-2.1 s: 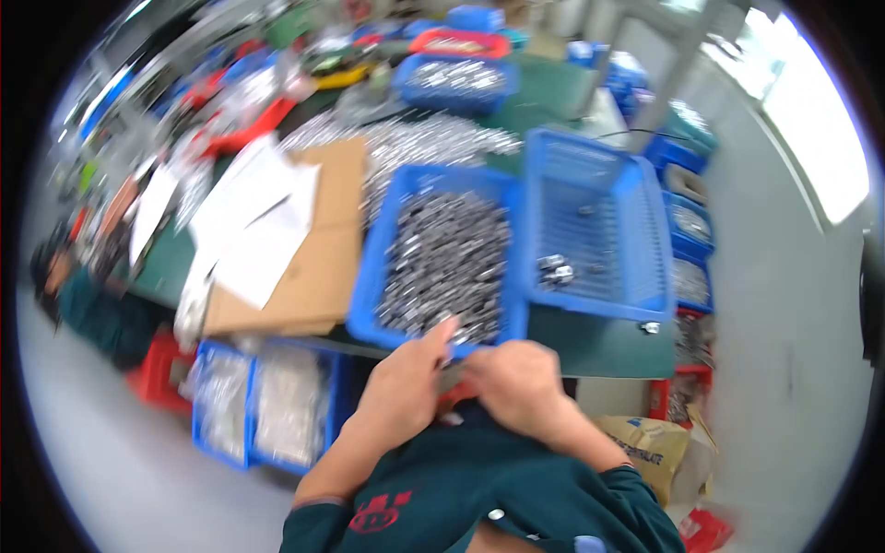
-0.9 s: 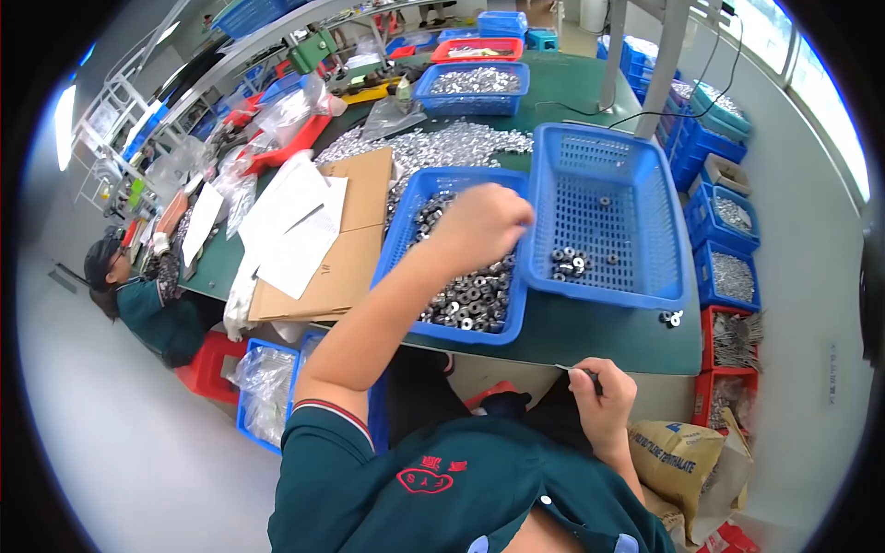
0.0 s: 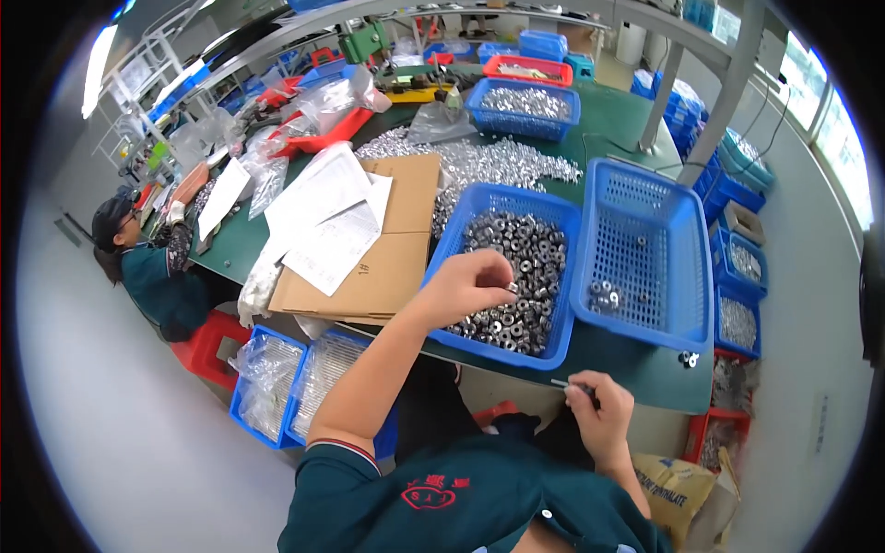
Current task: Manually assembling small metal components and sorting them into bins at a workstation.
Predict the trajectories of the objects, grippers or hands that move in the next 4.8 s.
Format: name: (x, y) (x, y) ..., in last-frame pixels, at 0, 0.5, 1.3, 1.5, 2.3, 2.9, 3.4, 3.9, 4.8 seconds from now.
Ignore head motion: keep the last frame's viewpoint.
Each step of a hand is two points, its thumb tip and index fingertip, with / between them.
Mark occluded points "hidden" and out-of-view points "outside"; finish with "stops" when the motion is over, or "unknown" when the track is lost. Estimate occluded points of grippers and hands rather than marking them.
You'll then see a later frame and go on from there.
small dark-handled screwdriver: (581, 388) (526, 366) (532, 371) (529, 370) (558, 368) (574, 404) (575, 403) (569, 405) (532, 364)
small round metal collar: (512, 288) (493, 354) (495, 364) (493, 365) hidden hidden hidden hidden hidden
left hand: (508, 301)/(504, 289) (493, 366)/(496, 347) (496, 376)/(496, 356) (496, 376)/(495, 358) (512, 371)/(510, 364) (588, 289)/(588, 288) (508, 299)/(507, 294) (511, 319)/(511, 309) (492, 363)/(500, 344)
right hand: (570, 389)/(575, 382) (522, 370)/(524, 357) (515, 371)/(530, 371) (513, 371)/(528, 368) (539, 371)/(547, 366) (561, 405)/(571, 402) (558, 401)/(567, 400) (553, 404)/(561, 402) (529, 368)/(528, 355)

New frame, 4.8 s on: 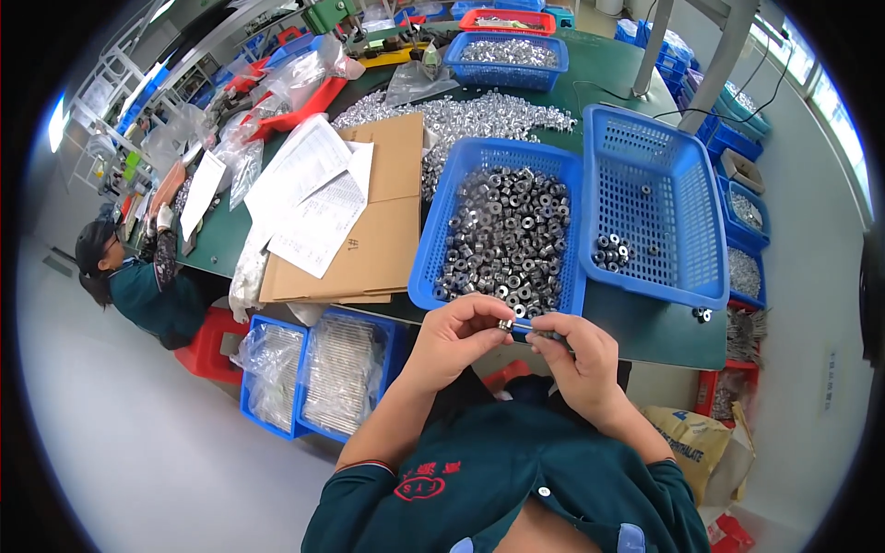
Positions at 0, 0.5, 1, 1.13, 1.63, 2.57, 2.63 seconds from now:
small dark-handled screwdriver: (543, 333) (549, 331) (548, 337) (544, 335) (545, 346) (629, 355) (625, 354)
left hand: (501, 335)/(507, 314) (506, 341)/(517, 319) (484, 323)/(486, 306) (489, 330)/(491, 313) (504, 337)/(503, 318) (589, 237)/(591, 233) (565, 224)/(564, 217)
right hand: (541, 337)/(539, 324) (533, 335)/(543, 328) (532, 337)/(542, 330) (528, 338)/(539, 330) (536, 349)/(546, 337) (617, 354)/(623, 344) (615, 352)/(620, 343)

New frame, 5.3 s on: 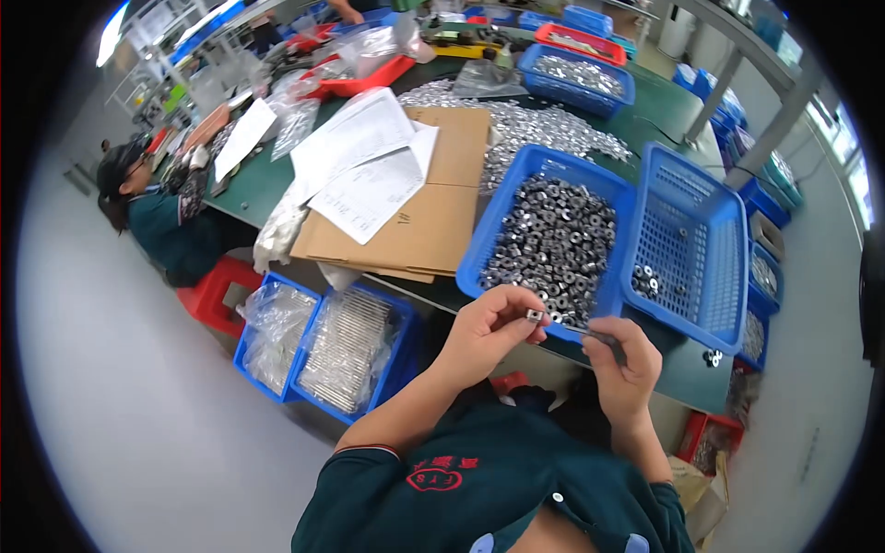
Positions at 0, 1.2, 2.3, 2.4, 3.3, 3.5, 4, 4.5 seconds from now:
small dark-handled screwdriver: (597, 336) (603, 357) (639, 383) (640, 387) (630, 387) (634, 383) (600, 352) (597, 358)
small round metal collar: (534, 317) (555, 338) hidden hidden hidden hidden hidden hidden
small round metal collar: hidden hidden hidden hidden hidden (605, 293) (555, 331) (561, 340)
left hand: (531, 320)/(538, 307) (546, 340)/(560, 335) (636, 275)/(636, 283) (629, 274)/(630, 280) (579, 311)/(586, 306) (592, 301)/(594, 287) (549, 345)/(554, 321) (557, 358)/(561, 336)
right hand: (585, 341)/(593, 328) (584, 357)/(599, 354) (627, 378)/(640, 377) (628, 383)/(641, 382) (620, 382)/(629, 380) (620, 380)/(632, 377) (592, 353)/(603, 340) (584, 359)/(595, 350)

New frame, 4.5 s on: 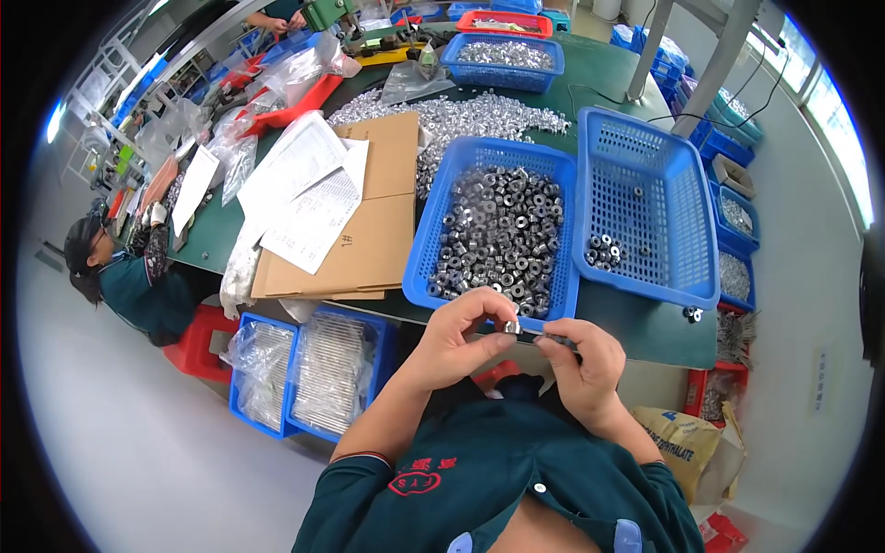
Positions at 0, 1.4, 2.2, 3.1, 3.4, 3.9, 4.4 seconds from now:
small dark-handled screwdriver: (553, 339) (541, 336) (609, 358) (587, 360) (586, 360) (581, 354) (561, 323)
small round metal collar: hidden hidden hidden hidden hidden (522, 272) (520, 305)
left hand: (511, 347)/(511, 324) (512, 334)/(519, 321) (597, 239)/(596, 238) (529, 289)/(531, 281) (529, 286)/(530, 278) (513, 276)/(522, 259) (510, 310)/(520, 283)
right hand: (540, 342)/(549, 331) (538, 340)/(552, 335) (597, 357)/(609, 352) (575, 358)/(587, 352) (573, 358)/(585, 353) (568, 353)/(581, 347) (550, 324)/(563, 316)

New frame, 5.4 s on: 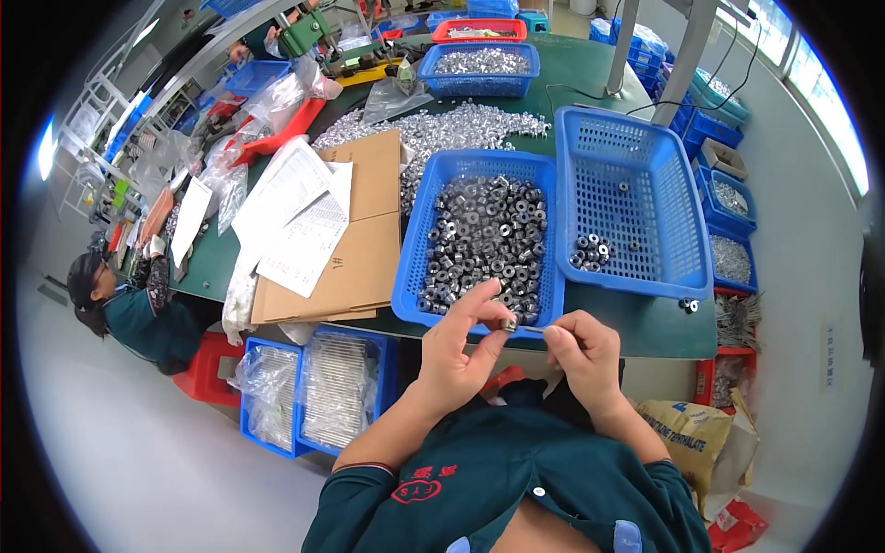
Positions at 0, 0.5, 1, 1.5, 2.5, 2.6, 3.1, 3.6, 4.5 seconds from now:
small dark-handled screwdriver: (542, 330) (553, 340) (594, 326) (614, 366) (582, 364) (582, 363) (572, 355) (547, 337) (548, 345)
small round metal collar: hidden hidden hidden hidden hidden hidden (493, 271) (504, 331) (512, 333)
left hand: (502, 333)/(495, 282) (506, 340)/(523, 290) (545, 309)/(590, 270) (595, 247)/(599, 248) (517, 276)/(520, 269) (518, 272)/(521, 262) (483, 279)/(494, 256) (501, 341)/(504, 289) (501, 339)/(528, 286)
right hand: (541, 333)/(550, 338) (538, 341)/(553, 335) (586, 330)/(603, 321) (600, 366)/(613, 360) (571, 366)/(582, 360) (571, 366)/(582, 359) (558, 355)/(571, 349) (535, 341)/(544, 330) (539, 346)/(550, 339)

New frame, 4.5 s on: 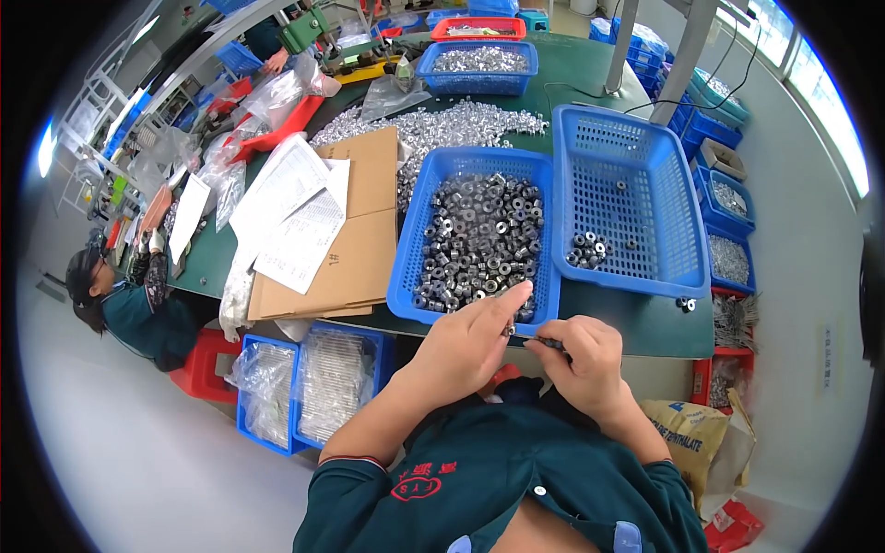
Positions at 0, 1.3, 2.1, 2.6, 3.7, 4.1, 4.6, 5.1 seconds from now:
small dark-handled screwdriver: (545, 341) (601, 356) (588, 357) (580, 352) (524, 347) (545, 347) (527, 348) (594, 349)
small round metal collar: hidden hidden hidden (479, 237) (505, 342) (508, 339) (510, 345) hidden
left hand: (498, 336)/(525, 282) (587, 215)/(594, 215) (523, 263)/(525, 254) (472, 239)/(479, 232) (506, 353)/(511, 335) (510, 347)/(512, 331) (503, 351)/(514, 339) (571, 264)/(572, 255)
right hand: (535, 343)/(547, 335) (592, 353)/(604, 350) (580, 357)/(592, 352) (567, 350)/(578, 347) (534, 354)/(539, 347) (539, 350)/(551, 341) (541, 355)/(545, 348) (586, 351)/(598, 345)

